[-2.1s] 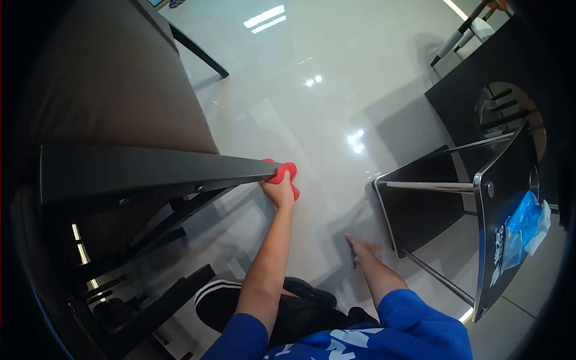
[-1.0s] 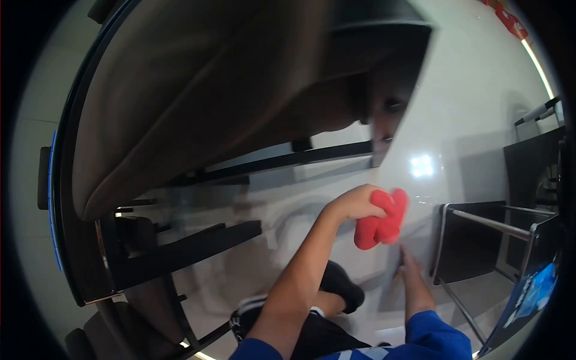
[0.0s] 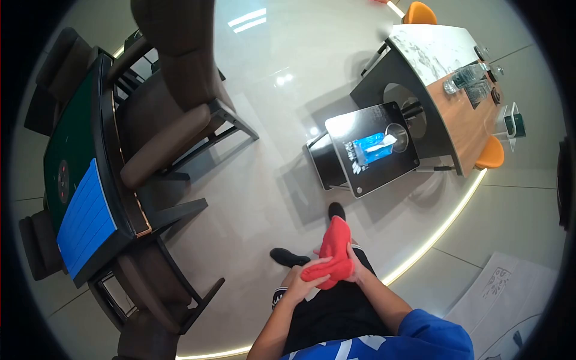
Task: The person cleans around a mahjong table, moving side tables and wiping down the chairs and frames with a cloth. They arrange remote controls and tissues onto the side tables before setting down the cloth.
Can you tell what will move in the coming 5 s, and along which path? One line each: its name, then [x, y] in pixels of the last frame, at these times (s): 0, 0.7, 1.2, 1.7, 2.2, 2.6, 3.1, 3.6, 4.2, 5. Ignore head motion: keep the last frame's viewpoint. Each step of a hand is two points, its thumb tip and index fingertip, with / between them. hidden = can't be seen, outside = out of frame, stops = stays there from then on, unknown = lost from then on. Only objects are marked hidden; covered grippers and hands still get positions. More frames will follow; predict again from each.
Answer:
red cleaning cloth: [332, 256] [424, 164] [416, 154] [412, 143] [417, 146] [417, 146] [440, 111] [461, 43] outside outside
black side table with blue tissue pack: [371, 148] [371, 148] [367, 152] [364, 155] [367, 149] [364, 149] [353, 152] stops
left hand: [329, 275]/[329, 258] [340, 161]/[328, 162] [338, 153]/[338, 152] [339, 156]/[338, 156] [347, 148]/[343, 148] [343, 148]/[337, 149] [428, 109]/[423, 107] [457, 34]/[448, 32] outside outside
right hand: [347, 242]/[322, 246] [432, 153]/[422, 155] [423, 142]/[413, 142] [415, 131]/[404, 132] [419, 134]/[409, 135] [419, 133]/[409, 136] [436, 103]/[431, 108] [460, 37]/[451, 37] outside outside

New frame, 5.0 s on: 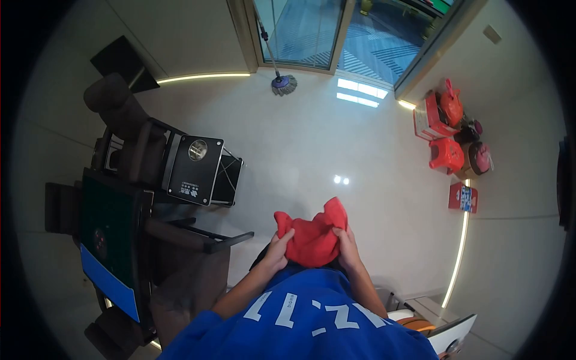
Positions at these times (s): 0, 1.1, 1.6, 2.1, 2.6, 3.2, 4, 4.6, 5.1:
red cleaning cloth: [311, 237] [198, 189] [165, 203] [171, 210] [154, 229] hidden hidden [210, 219] [236, 234]
left hand: [292, 229]/[295, 224] [198, 187]/[192, 189] [166, 207]/[161, 206] [142, 230]/[147, 233] [146, 228]/[150, 232] [146, 227]/[150, 233] [144, 225]/[147, 231] [143, 223]/[146, 232] [146, 230]/[149, 238]
right hand: [335, 229]/[332, 214] [211, 179]/[194, 183] [187, 218]/[173, 208] [177, 215]/[169, 210] [156, 226]/[156, 226] [145, 220]/[147, 231] [165, 213]/[165, 216] [214, 221]/[211, 221] [235, 230]/[238, 234]

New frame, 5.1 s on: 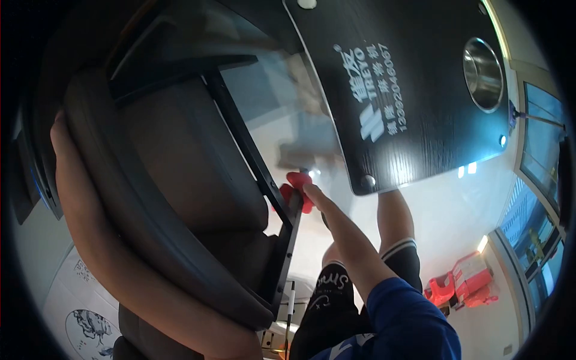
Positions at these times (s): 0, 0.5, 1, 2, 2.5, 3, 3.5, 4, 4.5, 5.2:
red cleaning cloth: [297, 191] [301, 222] [300, 166] [310, 191] [445, 293] [502, 341] [513, 334] hidden [493, 350] [481, 352]
left hand: [74, 124]/[87, 128] [83, 116]/[101, 120] [80, 124]/[92, 131] [72, 93]/[75, 127] [185, 219]/[90, 173] outside/[508, 344] [507, 344]/[518, 329] unknown
right hand: [303, 185]/[299, 190] [298, 214]/[296, 218] [294, 157]/[299, 159] [318, 190]/[319, 181] [451, 298]/[451, 288] [499, 336]/[502, 325] [510, 340]/[509, 332] unknown

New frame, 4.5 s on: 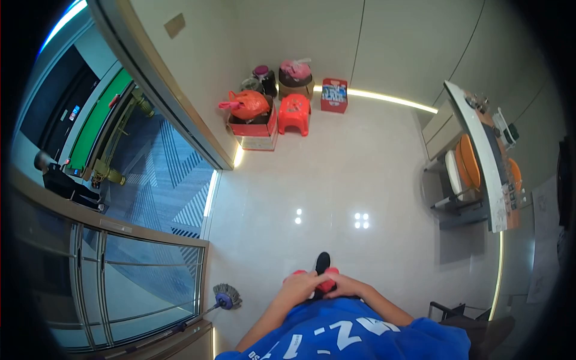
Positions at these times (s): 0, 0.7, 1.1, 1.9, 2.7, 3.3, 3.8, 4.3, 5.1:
red cleaning cloth: [322, 280] [312, 222] [297, 197] [376, 274] [387, 359] outside outside outside outside
left hand: [313, 286]/[326, 280] [279, 214]/[277, 207] [261, 156]/[271, 158] [400, 210]/[408, 233] [436, 355]/[423, 359] outside [421, 289]/[420, 283] [434, 292]/[432, 286] [428, 324]/[426, 321]
right hand: [329, 295]/[319, 278] [342, 224]/[348, 217] [332, 210]/[337, 210] [389, 330]/[396, 311] outside outside outside outside [375, 319]/[365, 321]

